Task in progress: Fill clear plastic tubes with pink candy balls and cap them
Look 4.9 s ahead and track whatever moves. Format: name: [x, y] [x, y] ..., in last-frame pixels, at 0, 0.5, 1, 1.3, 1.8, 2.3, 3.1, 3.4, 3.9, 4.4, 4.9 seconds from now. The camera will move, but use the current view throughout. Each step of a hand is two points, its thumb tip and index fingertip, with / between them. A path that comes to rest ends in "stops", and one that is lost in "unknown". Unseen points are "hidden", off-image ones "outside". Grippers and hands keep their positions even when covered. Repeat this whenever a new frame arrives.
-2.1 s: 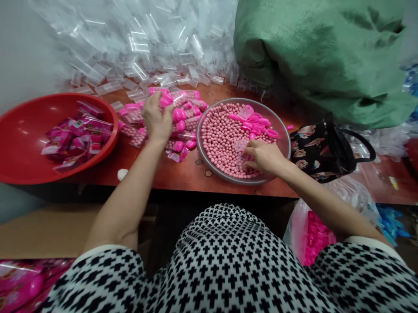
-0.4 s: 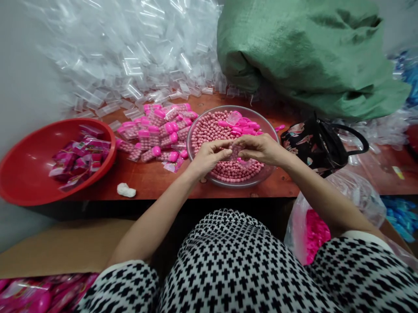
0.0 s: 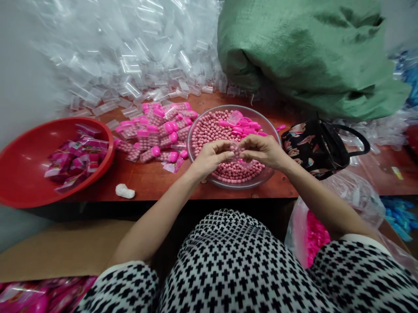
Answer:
clear plastic tube: [236, 151] [232, 145] [230, 144] [231, 147] [229, 153] [230, 157] [229, 156] [229, 157] [180, 118] [149, 115] [150, 115]
pink flip cap: hidden hidden [259, 130] [238, 135] [233, 140] [234, 153] [234, 150] [232, 151] [183, 108] [150, 108] [147, 106]
clear plastic tube: hidden hidden hidden hidden hidden hidden hidden hidden [231, 153] [234, 153] [235, 139]
left hand: [239, 155]/[237, 147] [233, 149]/[232, 141] [233, 143]/[231, 140] [238, 147]/[237, 144] [235, 150]/[237, 145] [235, 157]/[240, 151] [233, 153]/[236, 147] [231, 153]/[234, 147] [184, 113]/[183, 108] [161, 108]/[151, 101] [231, 146]/[231, 139]
right hand: [238, 157]/[239, 151] [249, 161]/[251, 157] [261, 134]/[261, 134] [247, 147]/[242, 140] [238, 146]/[237, 135] [240, 159]/[236, 159] [244, 150]/[236, 144] [235, 150]/[231, 154] [244, 134]/[240, 135] [235, 154]/[234, 150] [235, 142]/[238, 133]

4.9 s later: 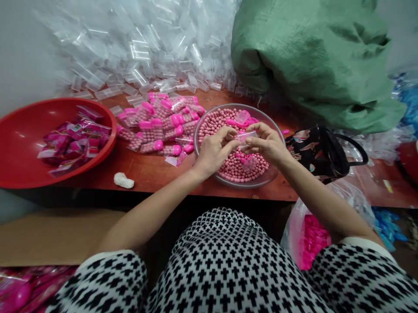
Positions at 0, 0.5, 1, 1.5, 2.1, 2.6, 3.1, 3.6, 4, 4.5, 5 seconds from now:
clear plastic tube: [245, 137] [230, 144] [233, 137] [234, 137] [228, 143] [237, 138] [235, 140] [232, 137] [234, 139] [233, 143] [234, 146]
pink flip cap: hidden hidden hidden hidden hidden [245, 156] [245, 156] [241, 155] [248, 138] [246, 136] [240, 142]
left hand: [240, 144]/[240, 137] [219, 134]/[220, 130] [230, 143]/[231, 137] [238, 145]/[238, 134] [221, 137]/[222, 119] [237, 142]/[236, 136] [238, 142]/[236, 135] [236, 139]/[234, 132] [238, 142]/[234, 132] [239, 145]/[239, 136] [235, 148]/[239, 139]
right hand: [244, 141]/[247, 133] [231, 147]/[229, 149] [233, 146]/[235, 139] [238, 144]/[239, 134] [231, 146]/[229, 148] [237, 143]/[239, 134] [240, 141]/[236, 137] [239, 159]/[238, 156] [245, 142]/[241, 135] [246, 139]/[244, 133] [242, 147]/[234, 140]

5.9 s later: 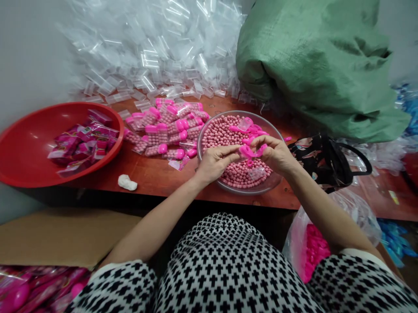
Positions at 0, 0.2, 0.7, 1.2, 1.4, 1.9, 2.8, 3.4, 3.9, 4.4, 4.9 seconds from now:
clear plastic tube: [241, 156] [242, 157] [235, 153] [168, 110] stops
pink flip cap: [248, 152] [247, 152] [240, 145] [168, 103] stops
clear plastic tube: [255, 174] [255, 174] [255, 174] [256, 172] [255, 170] [235, 160] [245, 157] [241, 153] [240, 153] [238, 152] [238, 150]
pink flip cap: hidden hidden hidden hidden hidden hidden hidden [252, 160] [254, 147] [251, 160] [243, 164]
left hand: [243, 155]/[246, 148] [240, 156]/[244, 148] [238, 149]/[242, 145] [182, 106]/[176, 102] [189, 112]/[180, 104] [226, 148]/[229, 132] [245, 161]/[249, 154] [245, 151]/[242, 147] [242, 153]/[243, 148] [244, 151]/[242, 147] [244, 150]/[241, 145]
right hand: [260, 152]/[253, 146] [252, 144]/[239, 151] [241, 132]/[230, 148] [260, 174]/[254, 171] [256, 168]/[255, 167] [234, 169]/[237, 159] [246, 164]/[245, 160] [261, 160]/[259, 159] [257, 156]/[257, 154] [257, 160]/[257, 157] [245, 164]/[242, 164]

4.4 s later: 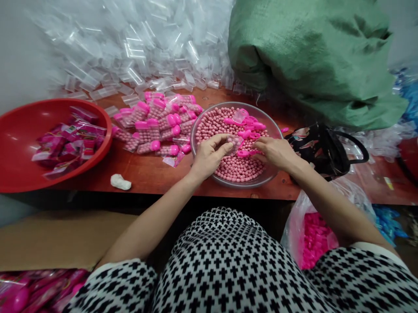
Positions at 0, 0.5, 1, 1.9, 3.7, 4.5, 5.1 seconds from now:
clear plastic tube: [232, 145] [232, 143] [236, 146] [232, 156] hidden [172, 104] [172, 104]
pink flip cap: [247, 153] [239, 158] [248, 134] [238, 151] hidden [177, 97] [177, 97]
clear plastic tube: [240, 116] [240, 116] [240, 116] [240, 116] [241, 115] [237, 135] [223, 151]
left hand: [238, 144]/[236, 140] [237, 143]/[235, 137] [238, 149]/[240, 140] [234, 158]/[241, 154] unknown
right hand: [253, 153]/[253, 149] [240, 157]/[238, 158] [251, 139]/[247, 133] [239, 153]/[239, 157] [245, 122]/[237, 115] [234, 146]/[234, 136] [223, 158]/[223, 155]

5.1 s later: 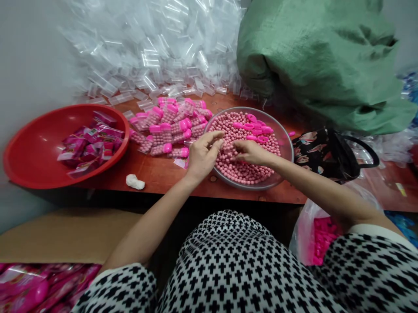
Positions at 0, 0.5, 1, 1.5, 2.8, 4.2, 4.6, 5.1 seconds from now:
clear plastic tube: [233, 154] [245, 143] [244, 147] [241, 145] [244, 152] [247, 155] [221, 129] [185, 111]
pink flip cap: hidden [252, 159] [252, 159] [248, 157] [250, 149] [251, 150] [225, 121] [191, 117]
left hand: [222, 142]/[225, 136] [247, 148]/[247, 141] [244, 148]/[245, 142] [246, 141]/[241, 140] [246, 152]/[250, 148] [244, 152]/[248, 148] [220, 126]/[219, 120] [192, 115]/[190, 111]
right hand: [232, 161]/[232, 158] [248, 152]/[244, 136] [259, 153]/[258, 151] [247, 159]/[247, 159] [253, 154]/[248, 152] [249, 146]/[246, 150] [262, 116]/[251, 121] [262, 109]/[273, 94]

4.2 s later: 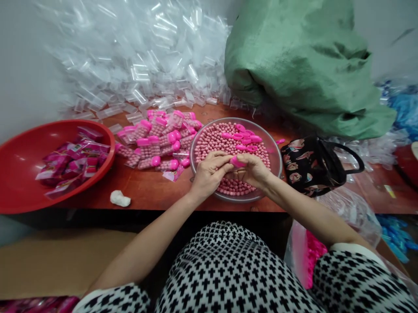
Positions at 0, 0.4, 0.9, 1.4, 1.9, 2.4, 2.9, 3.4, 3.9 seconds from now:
clear plastic tube: [234, 167] [207, 143] [174, 124] [176, 124] hidden hidden hidden hidden hidden
pink flip cap: [238, 162] [211, 134] [180, 129] [182, 129] hidden hidden hidden hidden hidden
bunch of empty clear tubes: hidden hidden [257, 111] [258, 113] [269, 120] [260, 140] [261, 144] [252, 146] [249, 152]
left hand: [231, 164]/[236, 160] [205, 140]/[206, 132] [181, 127]/[180, 123] [183, 129]/[182, 125] [197, 132]/[198, 127] [235, 145]/[236, 136] [251, 149]/[246, 149] [240, 147]/[240, 139] [258, 147]/[242, 147]
right hand: [236, 158]/[233, 162] [246, 129]/[238, 132] [253, 117]/[263, 103] [255, 119]/[260, 111] [268, 125]/[265, 121] [259, 136]/[263, 132] [262, 141]/[261, 138] [248, 155]/[250, 151] [247, 159]/[246, 150]

